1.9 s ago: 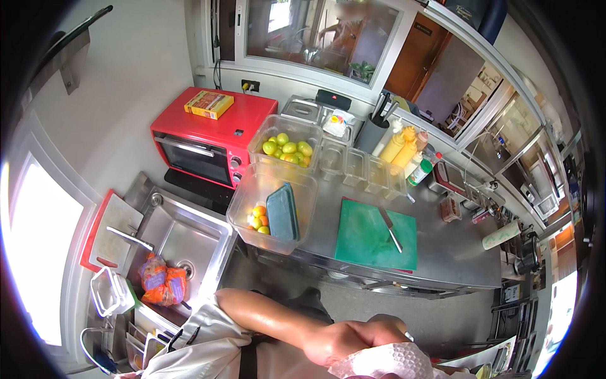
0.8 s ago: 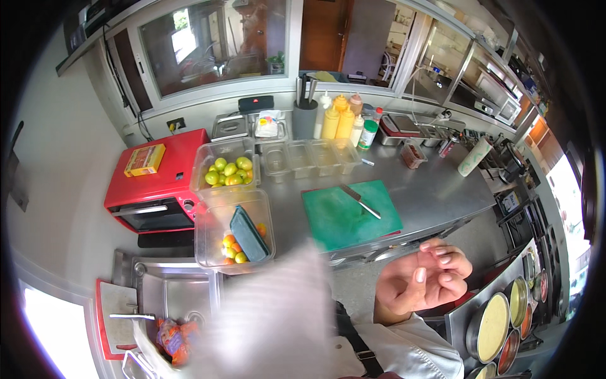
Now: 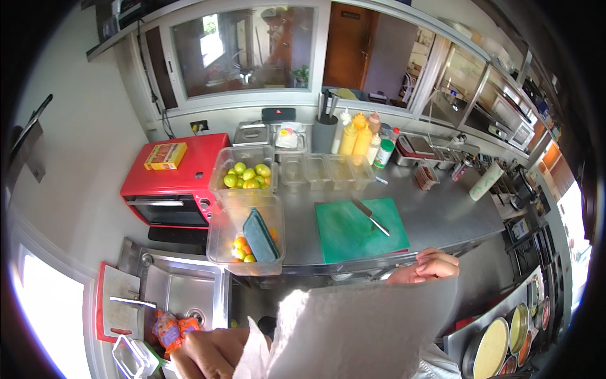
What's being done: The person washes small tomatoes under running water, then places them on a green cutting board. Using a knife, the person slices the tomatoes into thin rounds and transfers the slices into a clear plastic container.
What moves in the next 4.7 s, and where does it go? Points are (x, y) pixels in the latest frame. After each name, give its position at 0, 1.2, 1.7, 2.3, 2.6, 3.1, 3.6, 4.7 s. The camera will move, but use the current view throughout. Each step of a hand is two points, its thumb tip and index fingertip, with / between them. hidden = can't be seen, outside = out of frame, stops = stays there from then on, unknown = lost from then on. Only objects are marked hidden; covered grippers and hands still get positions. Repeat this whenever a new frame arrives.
white paper towel: (350, 334) (431, 355) (302, 375) (223, 344) hidden hidden hidden hidden
left hand: outside outside outside outside outside outside outside (481, 376)/(474, 378)
right hand: (413, 278)/(419, 279) (430, 320)/(435, 297) (316, 372)/(281, 364) outside outside outside outside outside

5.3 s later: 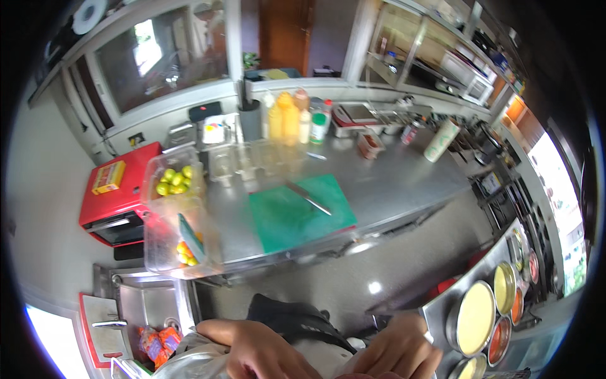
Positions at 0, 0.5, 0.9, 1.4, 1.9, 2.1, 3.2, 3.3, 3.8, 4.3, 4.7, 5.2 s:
white paper towel: hidden (314, 264) (285, 267) (304, 310) (326, 357) (337, 295) hidden hidden hidden hidden hidden hidden
large clear square plastic container: (182, 241) (182, 241) (182, 241) (182, 241) (182, 241) (182, 241) (182, 241) (182, 241) (181, 243) (198, 246) (197, 249) (195, 259)
dark green square lid: (191, 238) (191, 238) (191, 238) (191, 238) (191, 238) (191, 238) (191, 238) (191, 238) (191, 238) (184, 242) (172, 193) (277, 204)
left hand: outside (165, 376)/outside (137, 375)/(157, 378) outside (196, 378)/(217, 377) (239, 353)/(253, 349) (382, 303)/(382, 298) (381, 292)/(382, 285) (164, 268)/(152, 268) (161, 269)/(159, 261) (159, 257)/(155, 264) (165, 277)/(157, 278)
right hand: outside (332, 258)/(330, 250) (295, 266)/(296, 264) outside (331, 371)/(308, 363) (327, 285)/(326, 289) (382, 305)/(385, 295) (373, 286)/(373, 275) (290, 244)/(288, 241) (183, 234)/(187, 225) (184, 196)/(188, 187) (297, 194)/(300, 182)

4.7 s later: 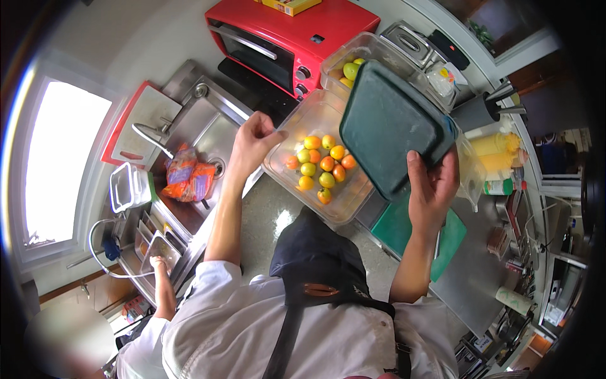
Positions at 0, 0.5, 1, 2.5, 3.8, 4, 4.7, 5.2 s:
large clear square plastic container: (324, 158) (315, 169) (390, 293) outside (391, 357) (392, 357) (393, 355) (383, 354)
dark green square lid: (393, 129) (442, 249) (396, 346) outside outside outside outside outside
left hand: (280, 137)/(269, 139) (268, 167)/(259, 163) (370, 302)/(370, 306) (418, 374)/(421, 378) (384, 376)/(392, 372) (390, 378)/(391, 374) (382, 365)/(389, 356) (393, 372)/(383, 370)
right hand: (402, 150)/(413, 144) (457, 262)/(468, 255) (398, 338)/(394, 340) outside outside outside outside outside

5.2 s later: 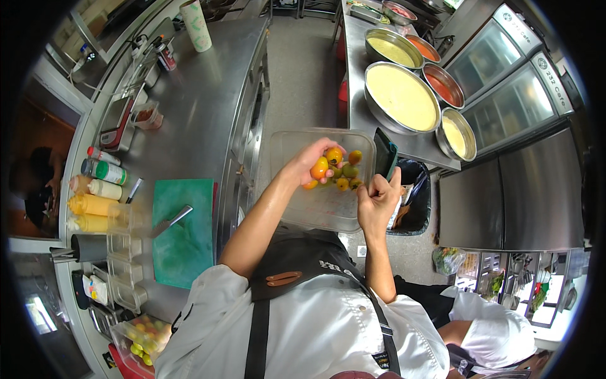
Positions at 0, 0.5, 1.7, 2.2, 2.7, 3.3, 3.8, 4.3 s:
large clear square plastic container: (318, 180) (318, 181) (311, 181) (312, 181) (308, 183) (314, 184) (315, 187) (306, 191)
dark green square lid: (385, 154) (384, 153) (376, 149) (378, 151) (374, 151) (381, 153) (379, 154) (371, 154)
left hand: (336, 142)/(343, 153) (335, 155)/(337, 151) (327, 151)/(324, 149) (326, 152)/(319, 153) (332, 167)/(329, 154) (334, 144)/(341, 165) (338, 173)/(327, 161) (343, 180)/(336, 170)

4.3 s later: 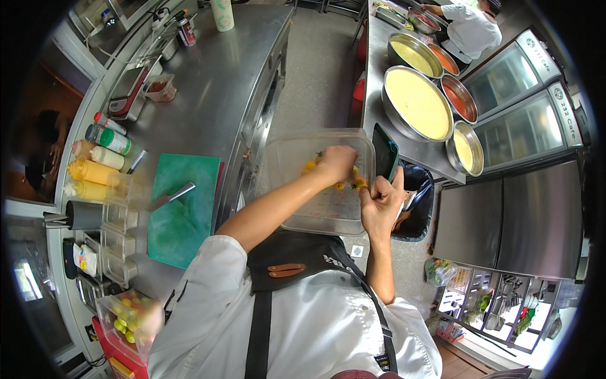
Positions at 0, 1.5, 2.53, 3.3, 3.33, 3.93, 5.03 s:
large clear square plastic container: (316, 181) (286, 171) (293, 161) (278, 170) (279, 170) (285, 167) (342, 163)
dark green square lid: (385, 153) (322, 113) (344, 111) (333, 108) (334, 108) (337, 111) (394, 119)
handful of three small tomatoes: hidden (172, 231) (188, 254) (154, 272) stops
left hand: (352, 176)/(346, 166) (157, 225)/(172, 218) (110, 273)/(144, 254) (157, 266)/(146, 269) (157, 267)/(146, 269) (310, 170)/(316, 165) (378, 164)/(368, 163)
right hand: (367, 192)/(380, 199) (324, 149)/(341, 155) (342, 154)/(359, 158) (333, 156)/(350, 158) (333, 155)/(350, 157) (339, 154)/(353, 153) (394, 155)/(403, 155)

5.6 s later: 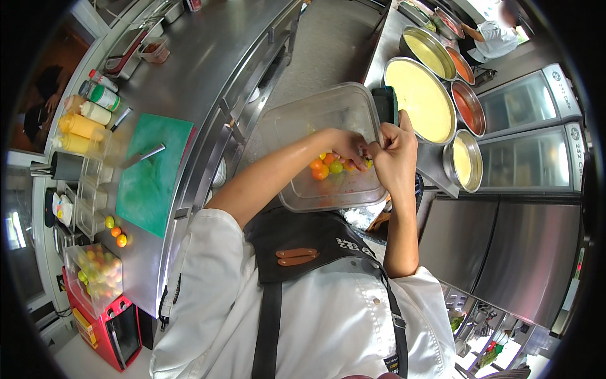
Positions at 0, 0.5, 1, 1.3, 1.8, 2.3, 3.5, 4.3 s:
large clear square plastic container: (319, 148) (317, 144) (305, 143) (309, 141) (328, 141) (328, 148) (352, 152) (375, 194)
dark green square lid: (384, 105) (381, 103) (367, 100) (370, 100) (396, 109) (408, 116) (372, 174) (423, 207)
handful of three small tomatoes: hidden hidden hidden (330, 139) (328, 150) (405, 215) (226, 115) (351, 161)
left hand: (362, 173)/(360, 162) (355, 151)/(351, 147) (334, 160)/(344, 154) (349, 140)/(347, 146) (349, 130)/(347, 149) (428, 201)/(425, 196) (194, 77)/(244, 71) (356, 133)/(369, 148)
right hand: (377, 147)/(393, 148) (374, 144)/(388, 146) (363, 143)/(374, 142) (362, 139)/(377, 142) (382, 148)/(396, 151) (392, 164)/(408, 166) (381, 182)/(394, 187) (398, 222)/(403, 228)

